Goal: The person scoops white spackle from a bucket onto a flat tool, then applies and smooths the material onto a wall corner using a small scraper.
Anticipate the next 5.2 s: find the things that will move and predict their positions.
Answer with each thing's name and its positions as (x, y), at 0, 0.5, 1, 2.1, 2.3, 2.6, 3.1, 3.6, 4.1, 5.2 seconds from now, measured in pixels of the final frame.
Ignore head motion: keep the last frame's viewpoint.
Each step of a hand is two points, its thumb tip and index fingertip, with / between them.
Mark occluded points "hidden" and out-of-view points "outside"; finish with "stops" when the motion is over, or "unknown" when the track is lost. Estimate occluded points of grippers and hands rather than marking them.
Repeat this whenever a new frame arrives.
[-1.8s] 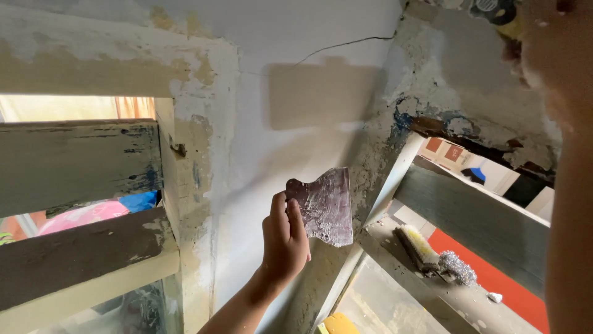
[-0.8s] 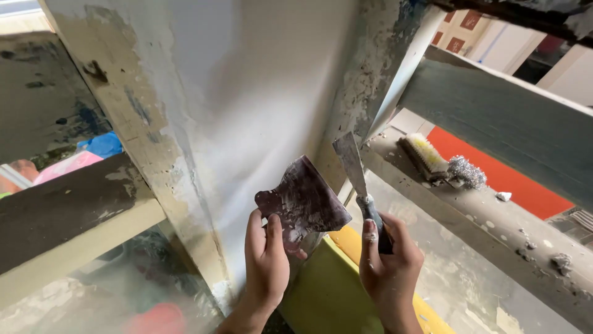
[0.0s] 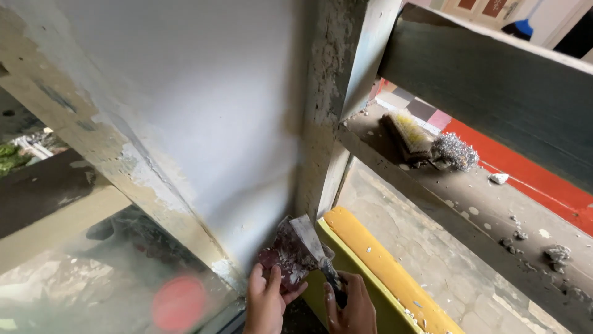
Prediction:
maroon plastic scraper: (288, 257) (285, 311) outside (219, 285) (219, 277) (223, 279) (218, 299) (217, 310) (217, 314) outside
metal putty knife with black and yellow handle: (324, 263) (317, 315) outside (244, 284) (240, 278) (241, 282) (235, 300) (234, 313) (235, 318) outside
left hand: (274, 262)/(281, 256) (278, 325)/(279, 310) outside (223, 300)/(217, 291) (222, 290)/(219, 283) (225, 292)/(222, 286) (220, 312)/(217, 305) (218, 323)/(216, 317) (217, 329)/(218, 321) outside
right hand: (327, 285)/(338, 272) outside/(335, 332) outside (245, 300)/(253, 290) (240, 292)/(247, 282) (237, 295)/(245, 287) (231, 311)/(239, 304) (230, 324)/(240, 318) (229, 330)/(239, 325) outside

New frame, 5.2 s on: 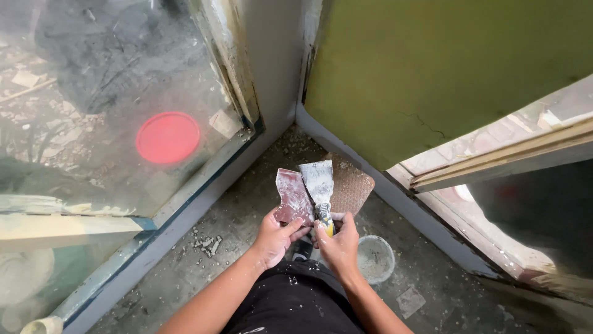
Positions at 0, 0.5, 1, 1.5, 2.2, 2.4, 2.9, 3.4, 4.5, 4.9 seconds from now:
maroon plastic scraper: (293, 198) (294, 239) (313, 261) (362, 281) (394, 271) (393, 269) (370, 226) (359, 173) (353, 177) (377, 223)
metal putty knife with black and yellow handle: (322, 206) (321, 250) (336, 278) (383, 304) (402, 316) (399, 320) (380, 265) (362, 192) (353, 198) (385, 245)
white spackle bucket: (373, 259) (373, 259) (373, 259) (373, 259) (373, 259) (373, 259) (373, 259) (373, 259) (354, 189) (378, 236)
left hand: (299, 219)/(299, 206) (299, 265)/(300, 253) (313, 287)/(318, 271) (360, 300)/(364, 284) (384, 289)/(387, 279) (382, 284)/(384, 276) (364, 231)/(364, 229) (352, 177)/(352, 176) (346, 181)/(346, 179) (369, 226)/(369, 224)
right hand: (316, 222)/(326, 219) (311, 269)/(324, 263) (325, 295)/(336, 292) (376, 321)/(382, 316) (397, 329)/(402, 325) (396, 331)/(397, 327) (378, 271)/(376, 271) (360, 195)/(361, 197) (353, 202)/(359, 205) (385, 253)/(393, 255)

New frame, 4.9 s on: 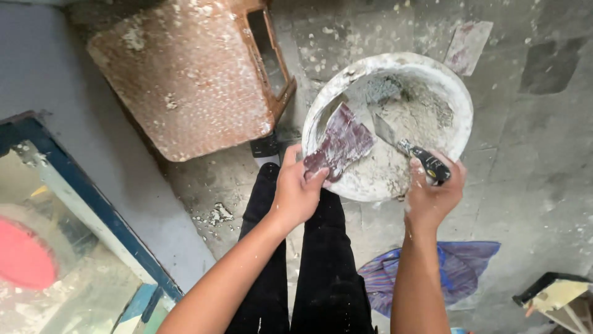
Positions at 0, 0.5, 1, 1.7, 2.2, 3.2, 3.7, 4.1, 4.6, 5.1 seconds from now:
maroon plastic scraper: (340, 142) (276, 174) (264, 145) (244, 184) (211, 141) (183, 135) (183, 136) (182, 137) (177, 138) (174, 141)
metal putty knife with black and yellow handle: (403, 146) (359, 163) (332, 126) (303, 178) (300, 139) (266, 151) (263, 144) (264, 148) (260, 156) (268, 160)
white spackle bucket: (387, 125) (342, 123) (319, 92) (295, 134) (287, 88) stops
left hand: (325, 169)/(327, 160) (271, 209)/(268, 191) (263, 176)/(260, 164) (245, 212)/(239, 200) (217, 174)/(207, 173) (195, 165)/(192, 173) (193, 163)/(181, 165) (192, 163)/(180, 166) (188, 162)/(178, 166) (184, 162)/(177, 167)
right hand: (414, 160)/(432, 154) (375, 181)/(393, 170) (347, 135)/(363, 120) (317, 195)/(325, 184) (308, 158)/(320, 147) (273, 162)/(274, 147) (274, 159)/(271, 139) (275, 162)/(276, 143) (288, 179)/(267, 156) (282, 178)/(271, 153)

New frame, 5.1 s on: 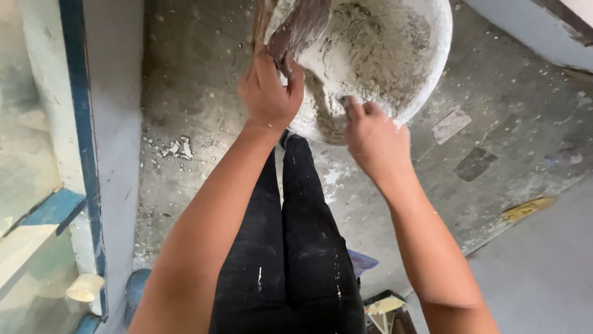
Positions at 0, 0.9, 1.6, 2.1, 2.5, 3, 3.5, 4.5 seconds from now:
maroon plastic scraper: (302, 26) (295, 14) (292, 31) (279, 24) (260, 22) (292, 55) (351, 63) (372, 59)
metal putty knife with black and yellow handle: (343, 99) (341, 75) (336, 64) (324, 67) (351, 66) (443, 88) (410, 126) (393, 161)
left hand: (289, 53)/(277, 54) (284, 44)/(268, 34) (280, 56)/(270, 60) (269, 53)/(253, 47) (244, 52)/(233, 38) (263, 73)/(257, 69) (324, 71)/(329, 55) (348, 87)/(344, 73)
right hand: (348, 121)/(350, 95) (344, 94)/(352, 90) (345, 70)/(357, 67) (345, 71)/(363, 63) (364, 41)/(374, 48) (457, 102)/(451, 83) (417, 133)/(419, 125) (397, 172)/(393, 156)

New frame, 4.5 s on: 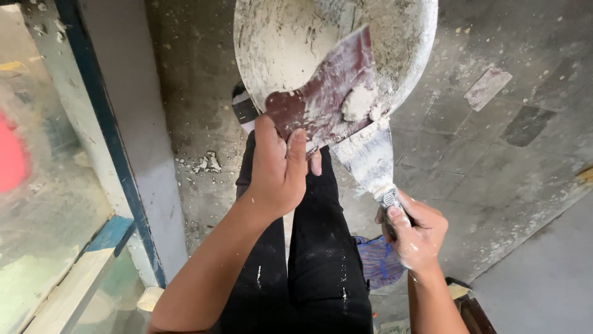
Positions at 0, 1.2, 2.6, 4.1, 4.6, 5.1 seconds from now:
maroon plastic scraper: (329, 97) (337, 146) (340, 180) outside outside hidden
metal putty knife with black and yellow handle: (386, 193) (426, 182) (376, 227) outside outside hidden
left hand: (303, 134)/(299, 117) (317, 160)/(312, 145) (307, 210)/(312, 200) outside outside unknown
right hand: (391, 207)/(387, 186) (429, 205)/(437, 195) (380, 236)/(377, 219) outside outside unknown

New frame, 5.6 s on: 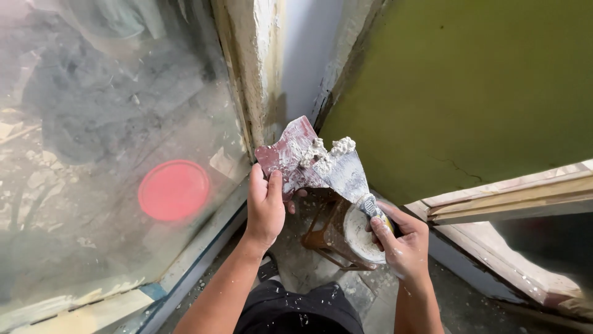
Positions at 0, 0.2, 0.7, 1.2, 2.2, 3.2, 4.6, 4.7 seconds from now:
maroon plastic scraper: (292, 156) (269, 140) (246, 131) (234, 99) (224, 55) (232, 47) (237, 40) (238, 39)
metal putty knife with black and yellow handle: (365, 201) (340, 185) (314, 156) (300, 89) (272, 8) outside (279, 9) (273, 6)
left hand: (277, 171)/(282, 166) (253, 153)/(258, 149) (227, 143)/(233, 139) (212, 111)/(218, 110) (201, 64)/(207, 59) (208, 53)/(214, 50) (212, 46)/(220, 41) (212, 44)/(221, 39)
right hand: (374, 219)/(372, 202) (347, 202)/(347, 187) (320, 171)/(318, 159) (303, 102)/(306, 92) (270, 30)/(276, 9) (272, 20)/outside (275, 18)/outside (270, 18)/(280, 0)

